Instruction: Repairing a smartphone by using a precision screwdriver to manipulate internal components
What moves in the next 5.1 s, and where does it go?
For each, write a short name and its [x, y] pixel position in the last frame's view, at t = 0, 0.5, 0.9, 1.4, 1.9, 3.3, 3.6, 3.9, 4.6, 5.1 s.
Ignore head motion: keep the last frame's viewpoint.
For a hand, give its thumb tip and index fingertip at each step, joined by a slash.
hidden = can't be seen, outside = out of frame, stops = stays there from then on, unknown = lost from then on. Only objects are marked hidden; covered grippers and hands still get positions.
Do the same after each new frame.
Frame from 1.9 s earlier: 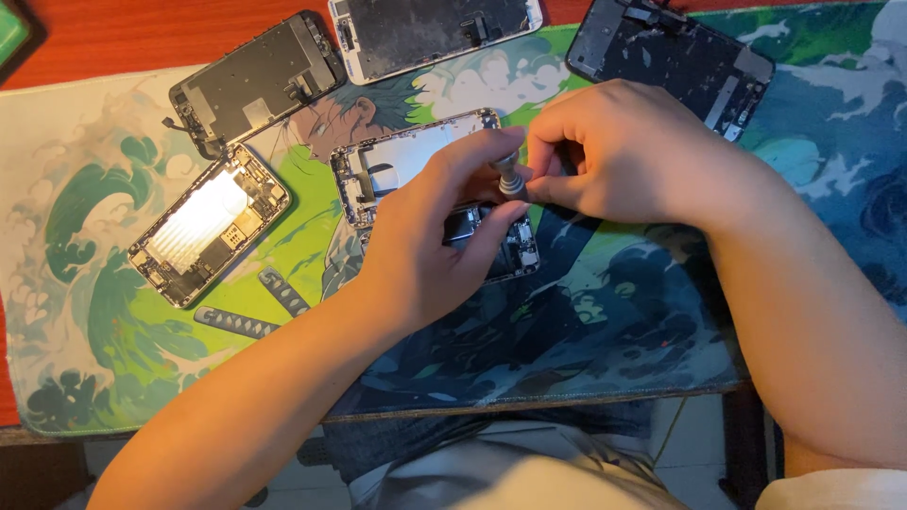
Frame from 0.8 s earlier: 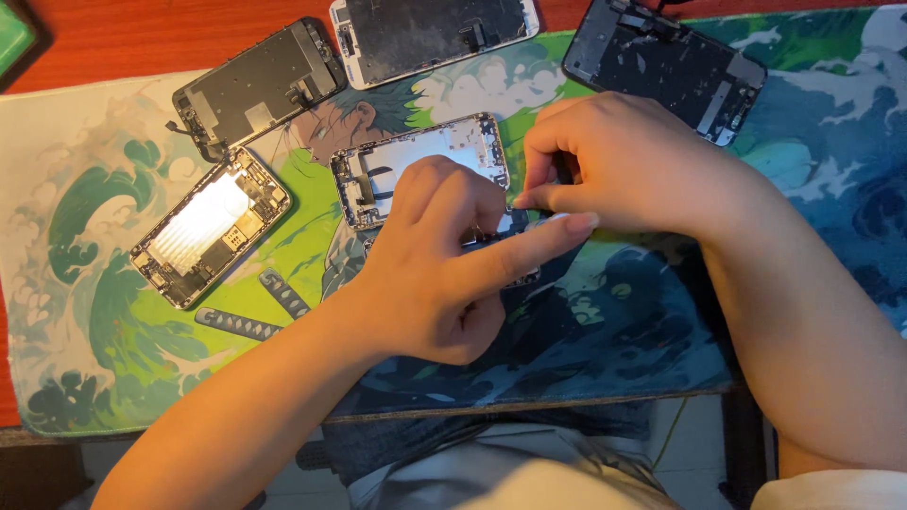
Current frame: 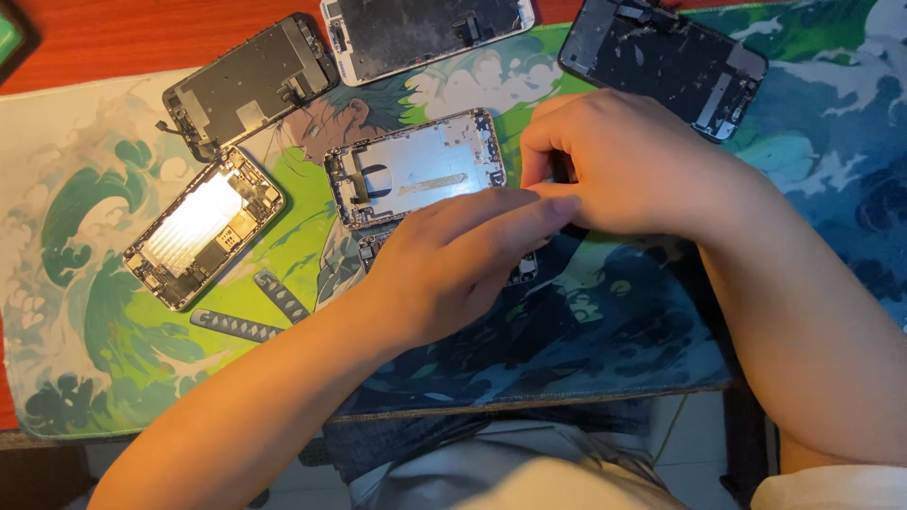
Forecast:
silver precision screwdriver: hidden [496, 182] [505, 188] [497, 183] [427, 140] [511, 223] [511, 220] [531, 286] [530, 256] [517, 253]
left hand: [509, 230]/[564, 208] [512, 218]/[490, 144] [515, 221]/[502, 151] [513, 217]/[489, 143] [461, 167]/[373, 96] [519, 255]/[518, 185] [518, 250]/[523, 179] [528, 307]/[563, 305] [518, 275]/[553, 257] [516, 265]/[524, 234]
right hand: [561, 195]/[545, 197] [523, 190]/[532, 194] [532, 195]/[546, 196] [527, 193]/[543, 199] [503, 203]/[504, 201] [531, 192]/[545, 195] [525, 205]/[561, 206] [519, 212]/[548, 208] [519, 211]/[551, 214] [518, 209]/[539, 214]

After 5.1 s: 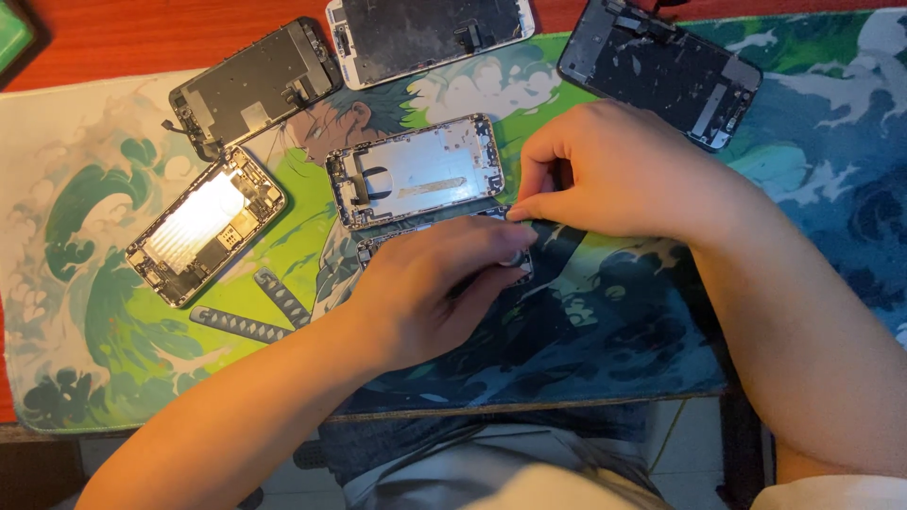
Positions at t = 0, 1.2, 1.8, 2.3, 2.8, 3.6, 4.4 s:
silver precision screwdriver: [513, 255] [521, 266] [524, 276] [527, 284] [529, 291] [481, 228] [361, 124]
left hand: [512, 268]/[519, 237] [528, 283]/[535, 238] [506, 291]/[560, 282] [474, 308]/[567, 301] [519, 313]/[562, 303] [488, 252]/[468, 190] [399, 148]/[288, 73]
right hand: [516, 213]/[537, 218] [513, 217]/[541, 210] [518, 224]/[554, 214] [514, 220]/[556, 216] [512, 224]/[551, 215] [511, 204]/[522, 211] [485, 200]/[505, 193]

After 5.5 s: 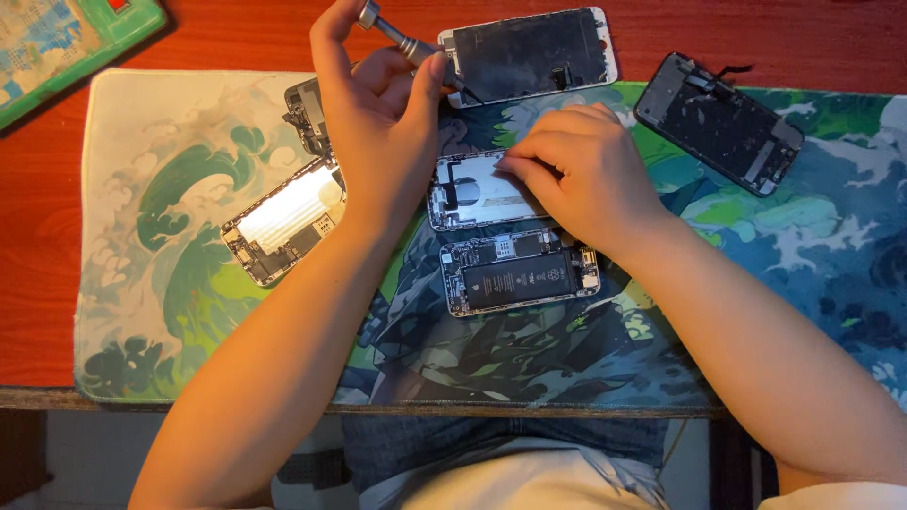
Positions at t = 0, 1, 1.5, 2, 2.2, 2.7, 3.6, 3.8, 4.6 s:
silver precision screwdriver: [411, 48] [403, 45] [428, 55] [483, 96] [489, 101] [511, 111] [499, 115] [482, 111] [468, 104]
left hand: [436, 59]/[372, 12] [427, 57]/[362, 16] [450, 76]/[383, 21] [494, 123]/[474, 49] [499, 129]/[482, 54] [522, 134]/[507, 64] [510, 137]/[495, 65] [496, 132]/[472, 63] [482, 123]/[448, 56]
right hand: [498, 164]/[504, 161] [550, 316]/[538, 207] [552, 307]/[554, 216] [543, 308]/[561, 213] [536, 260]/[567, 190] [554, 174]/[541, 153] [552, 179]/[538, 159] [547, 185]/[536, 164] [529, 171]/[538, 149]

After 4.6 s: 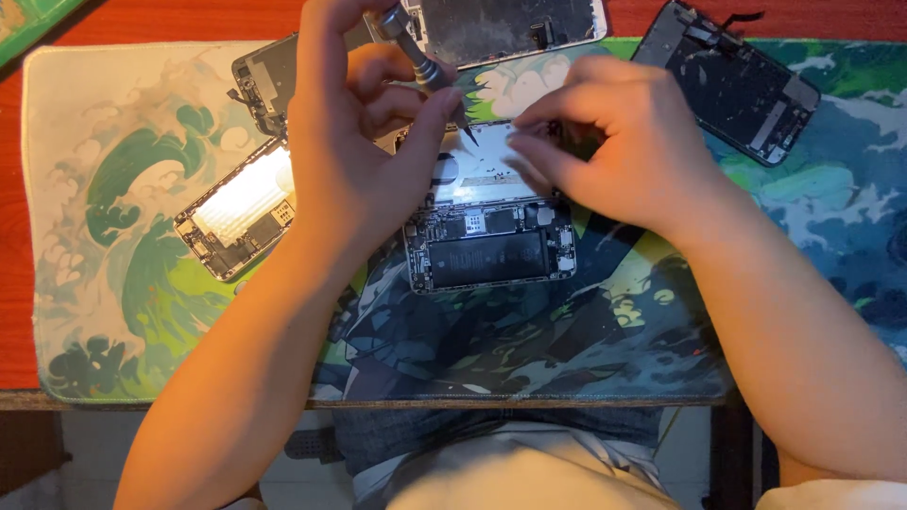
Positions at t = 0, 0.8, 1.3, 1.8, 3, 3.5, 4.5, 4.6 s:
silver precision screwdriver: [427, 72] [476, 102] [478, 97] [474, 95] [497, 112] [493, 110] [575, 188] [579, 193]
left hand: [448, 95]/[395, 14] [494, 129]/[467, 44] [492, 126]/[461, 40] [490, 123]/[452, 35] [505, 138]/[499, 54] [508, 138]/[471, 55] [577, 216]/[596, 148] [576, 217]/[603, 158]
right hand: [508, 148]/[519, 122] [534, 126]/[544, 116] [518, 185]/[516, 150] [505, 179]/[512, 163] [513, 161]/[523, 146] [617, 142]/[633, 152] [589, 207]/[631, 190] [591, 205]/[626, 188]

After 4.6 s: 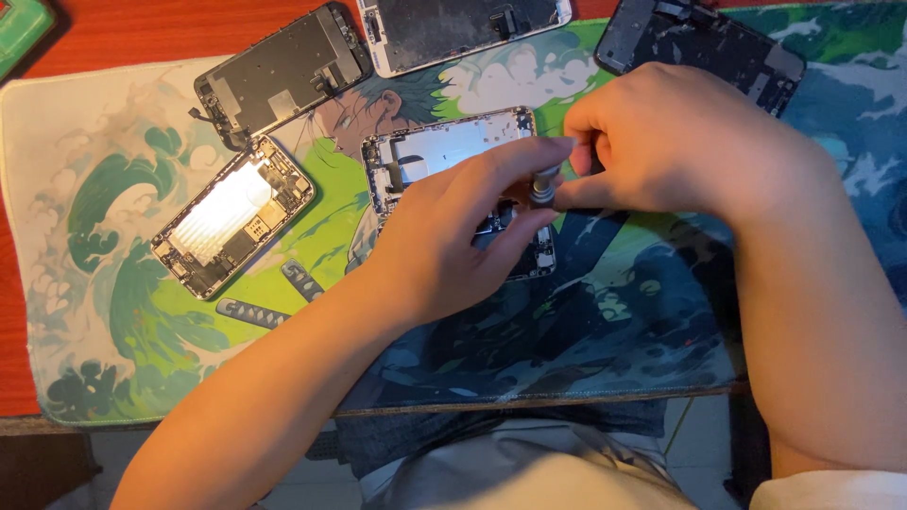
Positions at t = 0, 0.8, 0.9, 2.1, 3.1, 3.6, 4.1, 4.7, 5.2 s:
silver precision screwdriver: [543, 188] hidden hidden [430, 89] [413, 81] [407, 78] [430, 93] [429, 90] [412, 89]
left hand: [543, 212]/[561, 150] [546, 206]/[599, 230] [606, 258]/[600, 238] [458, 125]/[416, 29] [437, 105]/[373, 27] [425, 103]/[377, 20] [456, 122]/[411, 37] [457, 119]/[398, 34] [453, 118]/[365, 31]
right hand: [566, 197]/[602, 177] [579, 195]/[615, 178] [565, 195]/[588, 178] [507, 173]/[501, 152] [469, 166]/[482, 159] [513, 91]/[526, 80] [498, 122]/[517, 106] [475, 181]/[491, 175] [482, 158]/[489, 136]

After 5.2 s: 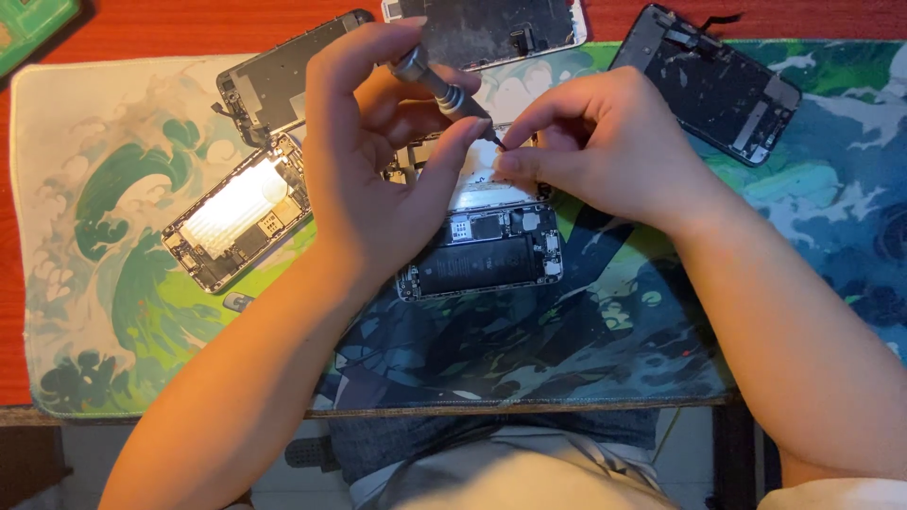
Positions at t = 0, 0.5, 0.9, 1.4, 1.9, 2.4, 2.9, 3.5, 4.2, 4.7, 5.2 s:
silver precision screwdriver: [448, 96] [453, 99] [457, 101] [458, 103] [554, 204] [560, 203] hidden hidden [470, 112] [442, 89] [425, 82]
left hand: [481, 126]/[413, 40] [482, 131]/[421, 52] [484, 132]/[426, 54] [488, 134]/[425, 53] [565, 232]/[572, 163] [568, 232]/[579, 163] [591, 241]/[590, 261] [611, 263]/[620, 281] [498, 150]/[439, 45] [466, 113]/[426, 35] [445, 104]/[396, 25]
right hand: [498, 167]/[506, 146] [503, 166]/[502, 144] [504, 171]/[502, 149] [560, 131]/[549, 94] [572, 209]/[606, 202] [581, 204]/[610, 198] [566, 219]/[600, 203] [591, 203]/[604, 201] [553, 217]/[598, 197] [544, 182]/[585, 178] [511, 159]/[517, 169]

